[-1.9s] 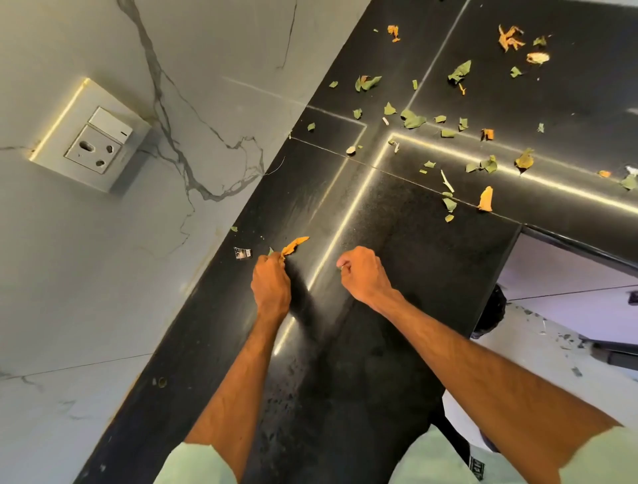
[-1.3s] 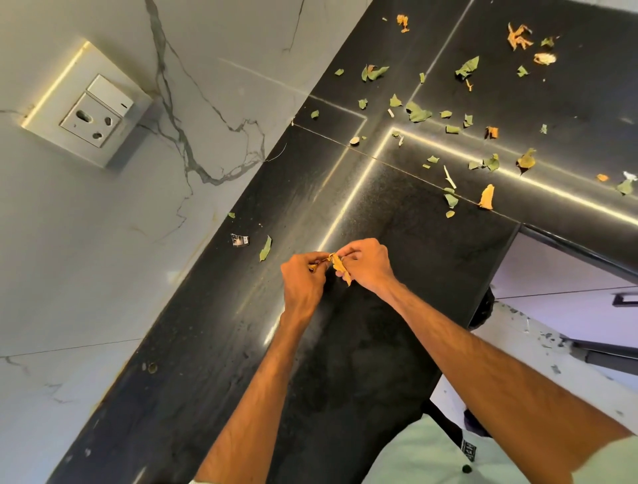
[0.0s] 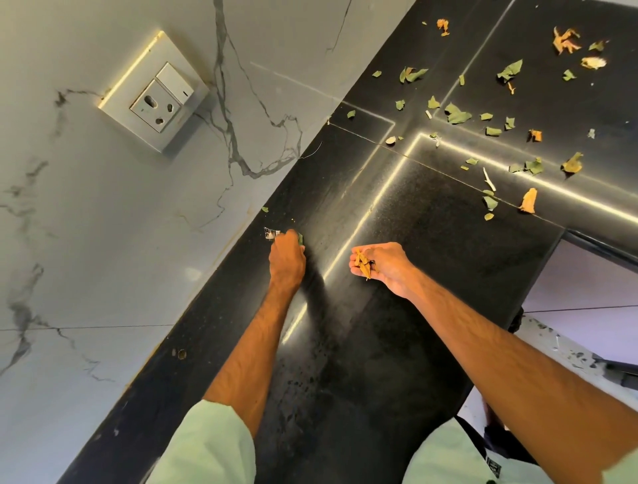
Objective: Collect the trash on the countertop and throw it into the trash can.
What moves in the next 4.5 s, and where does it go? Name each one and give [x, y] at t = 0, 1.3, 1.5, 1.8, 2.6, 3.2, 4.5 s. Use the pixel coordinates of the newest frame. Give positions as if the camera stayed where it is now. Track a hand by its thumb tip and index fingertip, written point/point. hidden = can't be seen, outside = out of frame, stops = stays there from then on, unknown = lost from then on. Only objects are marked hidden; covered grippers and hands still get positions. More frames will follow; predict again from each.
orange peel strip: [364, 264] [396, 262] [422, 269] [486, 281] [598, 255] [605, 200] hidden
small wrapper scrap: [271, 234] [334, 256] [379, 268] [463, 274] [565, 235] hidden hidden
left hand: [298, 244]/[296, 247] [330, 264]/[332, 259] [380, 274]/[379, 267] [461, 282]/[459, 277] [593, 243]/[575, 221] [532, 216]/[522, 210] [500, 218]/[497, 213]
right hand: [363, 257]/[355, 255] [397, 256]/[386, 252] [423, 260]/[410, 258] [487, 269]/[471, 266] [580, 234]/[563, 234] [596, 170]/[574, 190] [521, 205]/[526, 190]

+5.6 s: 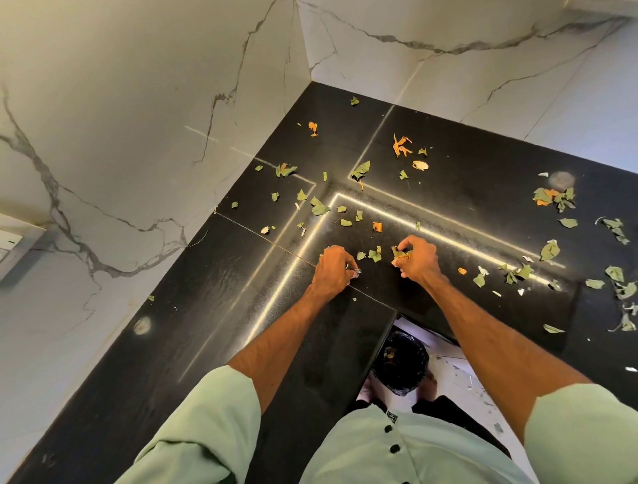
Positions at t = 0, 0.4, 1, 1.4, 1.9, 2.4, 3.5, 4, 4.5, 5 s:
thin white stem: [358, 264] [364, 263] [370, 268] [374, 271] [379, 276] [413, 339] hidden hidden hidden hidden
left hand: [357, 273]/[355, 270] [350, 276]/[350, 275] [358, 276]/[359, 274] [366, 270]/[365, 269] [372, 288]/[375, 284] [411, 358]/[408, 349] [404, 367]/[398, 369] [415, 386]/[419, 383] [533, 380]/[534, 371] [500, 366]/[506, 366]
right hand: [395, 264]/[399, 251] [396, 266]/[395, 265] [400, 272]/[400, 271] [406, 275]/[407, 274] [414, 299]/[417, 296] [436, 361]/[436, 357] [413, 368]/[409, 367] [443, 395]/[434, 379] [578, 392]/[571, 381] [537, 375]/[542, 366]

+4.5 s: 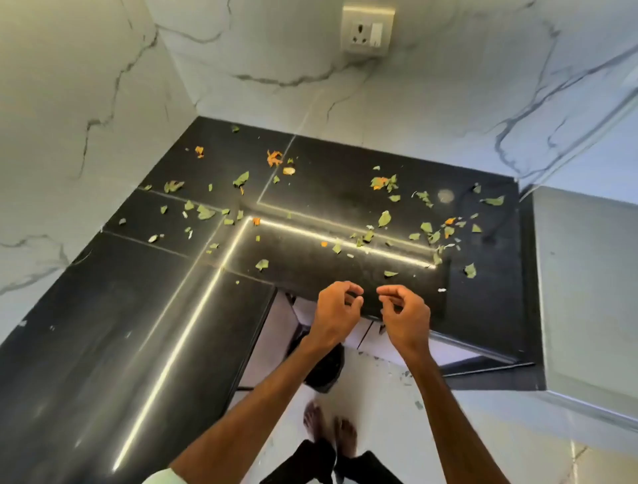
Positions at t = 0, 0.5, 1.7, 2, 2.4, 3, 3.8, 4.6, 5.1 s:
bunch of green leaf scraps: [431, 239] [431, 239] [431, 239] [431, 239] [432, 258] [431, 261] [418, 255] [427, 253] [432, 257]
left hand: [358, 299]/[359, 293] [343, 300]/[348, 299] [400, 270]/[404, 264] [433, 260]/[434, 251] [384, 255]/[387, 246] [357, 254]/[354, 236] [370, 241]/[374, 231] [389, 231]/[393, 210] [407, 258]/[418, 244]
right hand: [388, 300]/[381, 292] [382, 309]/[385, 302] [485, 278]/[477, 260] [466, 280]/[455, 260] [445, 279]/[440, 260] [443, 260]/[427, 247] [442, 251]/[429, 242] [466, 254]/[448, 242] [470, 277]/[460, 258]

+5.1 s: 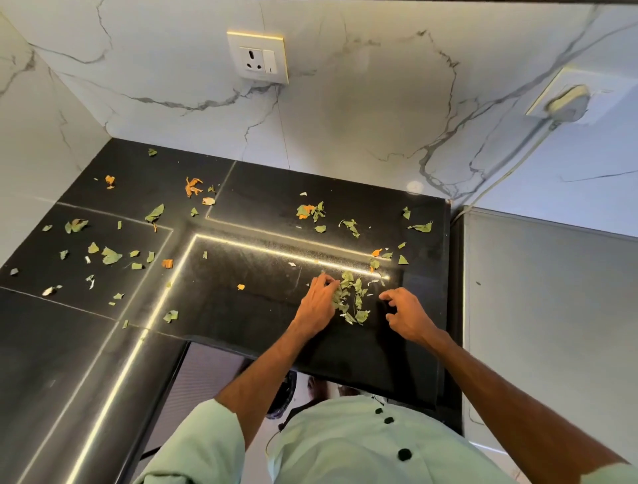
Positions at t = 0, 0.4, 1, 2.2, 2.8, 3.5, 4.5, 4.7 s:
bunch of green leaf scraps: [352, 298] [344, 299] [343, 304] [338, 300] [337, 309] [303, 323] [267, 388] [265, 386]
left hand: [325, 301]/[338, 284] [328, 320]/[325, 284] [346, 320]/[332, 285] [331, 309]/[332, 298] [327, 314]/[333, 316] [282, 337]/[274, 333] [261, 390]/[260, 396] [266, 386]/[260, 387]
right hand: [389, 319]/[382, 298] [352, 318]/[358, 292] [363, 310]/[344, 281] [345, 311]/[340, 295] [343, 314]/[338, 318] [326, 327]/[327, 317] [272, 389]/[276, 391] [264, 384]/[269, 389]

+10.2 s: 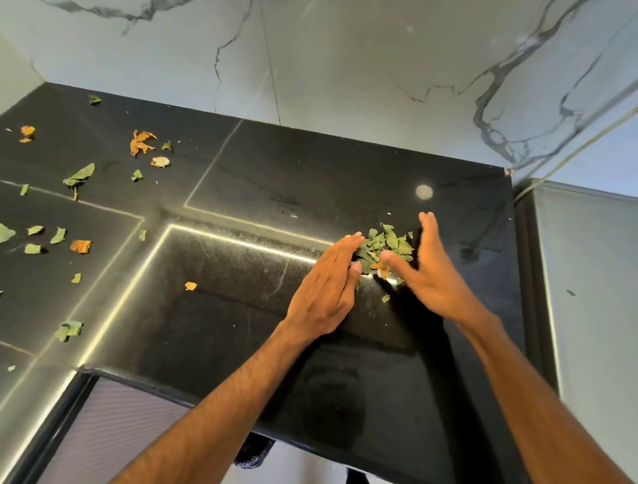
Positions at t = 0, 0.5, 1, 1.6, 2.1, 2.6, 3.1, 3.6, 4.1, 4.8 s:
bunch of green leaves and orange peel bits: [384, 250] [379, 250] [379, 250] [379, 250] [390, 258] [385, 267] [393, 260] [410, 263] [434, 268] [429, 277]
left hand: [356, 262]/[361, 236] [340, 255]/[348, 239] [316, 242]/[327, 232] [378, 282]/[352, 228] [376, 277]/[376, 241] [371, 256]/[376, 256] [353, 254]/[353, 247] [372, 253]/[375, 245] [409, 290]/[381, 256] [375, 268]/[375, 276]
right hand: [381, 252]/[417, 215] [365, 286]/[366, 278] [356, 261]/[352, 260] [414, 279]/[413, 221] [381, 276]/[376, 243] [383, 262]/[375, 263] [386, 257]/[386, 245] [399, 265]/[400, 251] [413, 267]/[414, 254] [406, 271]/[408, 258]

